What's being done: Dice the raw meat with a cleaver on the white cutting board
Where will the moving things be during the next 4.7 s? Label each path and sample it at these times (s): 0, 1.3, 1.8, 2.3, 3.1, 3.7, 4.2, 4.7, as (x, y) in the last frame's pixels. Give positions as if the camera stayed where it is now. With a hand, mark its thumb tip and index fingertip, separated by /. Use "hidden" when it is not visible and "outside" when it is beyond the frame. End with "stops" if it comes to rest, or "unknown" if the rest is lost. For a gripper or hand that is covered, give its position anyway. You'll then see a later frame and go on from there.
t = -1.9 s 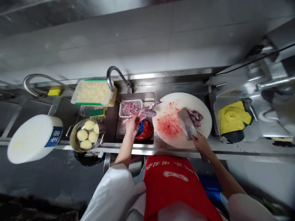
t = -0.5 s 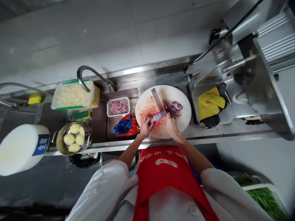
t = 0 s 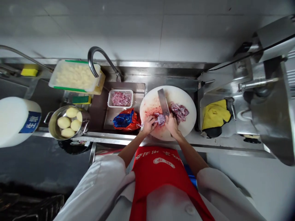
steel cleaver: (164, 103) (167, 117) (166, 112) (164, 109) (163, 109) (162, 110) (162, 109) (161, 107)
left hand: (157, 122)/(158, 121) (161, 121)/(160, 118) (158, 120)/(159, 118) (158, 120)/(158, 117) (157, 120)/(157, 115) (158, 119)/(157, 117) (161, 123)/(159, 120) (156, 123)/(156, 119)
right hand: (168, 116)/(169, 116) (171, 131)/(172, 128) (172, 125)/(172, 123) (169, 122)/(170, 121) (168, 120)/(169, 118) (167, 123)/(168, 122) (166, 121)/(168, 120) (165, 120)/(168, 118)

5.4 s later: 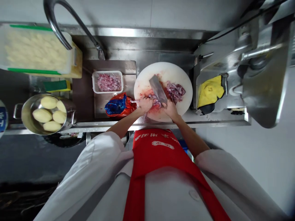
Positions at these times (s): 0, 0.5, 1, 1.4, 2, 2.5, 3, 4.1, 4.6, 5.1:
steel cleaver: (159, 90) (159, 78) (160, 77) (156, 82) (158, 82) (161, 83) (173, 95) (149, 85) (173, 90) (163, 81)
large piece of raw meat: (153, 101) (151, 101) (152, 101) (151, 101) (136, 113) (122, 103) (143, 104) (141, 106) (157, 95) (146, 99)
right hand: (164, 104)/(165, 102) (163, 96)/(165, 94) (161, 95)/(163, 95) (161, 96)/(163, 96) (161, 97)/(163, 95) (167, 98)/(169, 96) (176, 107)/(177, 105) (157, 100)/(157, 98) (176, 102)/(177, 101) (169, 95)/(170, 93)

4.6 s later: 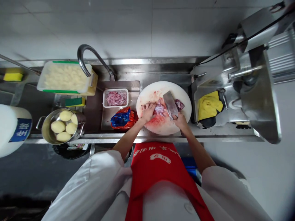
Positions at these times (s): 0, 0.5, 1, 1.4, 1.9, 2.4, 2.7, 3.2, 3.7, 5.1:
steel cleaver: (171, 105) (161, 98) (160, 95) (157, 105) (172, 103) (172, 104) (173, 104) (156, 102) (154, 102) (150, 96)
large piece of raw meat: (156, 110) (147, 114) (146, 116) (144, 114) (145, 101) (144, 115) (152, 112) (151, 113) stops
left hand: (157, 112)/(158, 105) (145, 117)/(146, 113) (145, 119)/(146, 117) (144, 117)/(143, 117) (147, 103)/(143, 101) (145, 120)/(142, 114) (154, 114)/(152, 110) (153, 114)/(153, 112) stops
right hand: (174, 116)/(175, 115) (166, 110)/(168, 108) (163, 107)/(164, 105) (163, 116)/(164, 114) (175, 114)/(176, 113) (176, 115)/(177, 113) (177, 115)/(179, 113) (162, 114)/(163, 113) (161, 113)/(163, 112) (156, 107)/(157, 106)

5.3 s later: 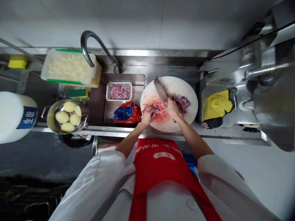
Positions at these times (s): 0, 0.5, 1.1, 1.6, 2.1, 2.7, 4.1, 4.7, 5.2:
steel cleaver: (161, 91) (162, 109) (180, 95) (178, 111) (174, 113) (173, 110) (165, 101) (171, 95) (168, 109)
large piece of raw meat: (154, 111) (155, 111) (153, 110) (151, 112) (151, 112) (161, 110) stops
small pale meat piece: hidden hidden (165, 108) (155, 92) hidden hidden hidden hidden hidden
left hand: (155, 112)/(157, 110) (156, 111)/(157, 110) (165, 109)/(166, 102) (158, 93)/(157, 94) (121, 77)/(117, 78) (162, 110)/(164, 109) (163, 112)/(165, 111) (160, 113)/(161, 113) (161, 113)/(161, 113)
right hand: (166, 103)/(167, 103) (165, 120)/(166, 117) (180, 109)/(182, 107) (179, 125)/(179, 125) (176, 125)/(177, 126) (175, 122)/(177, 121) (168, 114)/(168, 114) (173, 104)/(173, 104) (172, 123)/(173, 122)

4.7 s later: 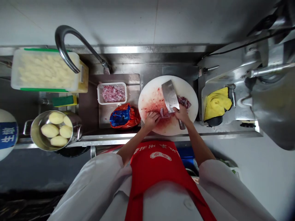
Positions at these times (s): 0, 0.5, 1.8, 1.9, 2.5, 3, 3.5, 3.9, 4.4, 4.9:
steel cleaver: (171, 97) (168, 112) (161, 106) (162, 111) (168, 105) (199, 112) (179, 113) (177, 113) (173, 109) (173, 105)
large piece of raw meat: (159, 114) (159, 114) (156, 117) (155, 118) (152, 118) (153, 117) (157, 113) (158, 112) (156, 112) (156, 113)
left hand: (160, 117)/(161, 116) (161, 117)/(161, 116) (157, 120)/(157, 120) (157, 120)/(156, 121) (152, 121)/(152, 122) (166, 112)/(170, 113) (162, 108)/(165, 106) (164, 106)/(165, 105) (160, 110)/(162, 109) (161, 110)/(161, 108)
right hand: (173, 107)/(173, 106) (173, 127)/(174, 125) (167, 123)/(168, 120) (168, 124)/(169, 121) (174, 116)/(175, 114) (195, 126)/(194, 125) (181, 127)/(181, 126) (180, 126)/(180, 125) (177, 122)/(178, 120) (175, 118)/(176, 117)

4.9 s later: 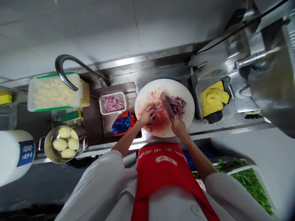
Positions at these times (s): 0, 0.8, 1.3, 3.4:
steel cleaver: (167, 107) (157, 102) (151, 98) (165, 115)
large piece of raw meat: (152, 117) (152, 118) (150, 118) (147, 121)
left hand: (157, 113)/(157, 111) (156, 113)/(156, 113) (148, 111)/(148, 110) (114, 98)/(111, 97)
right hand: (171, 120)/(173, 118) (162, 116)/(163, 115) (160, 114)/(162, 111) (169, 128)/(170, 128)

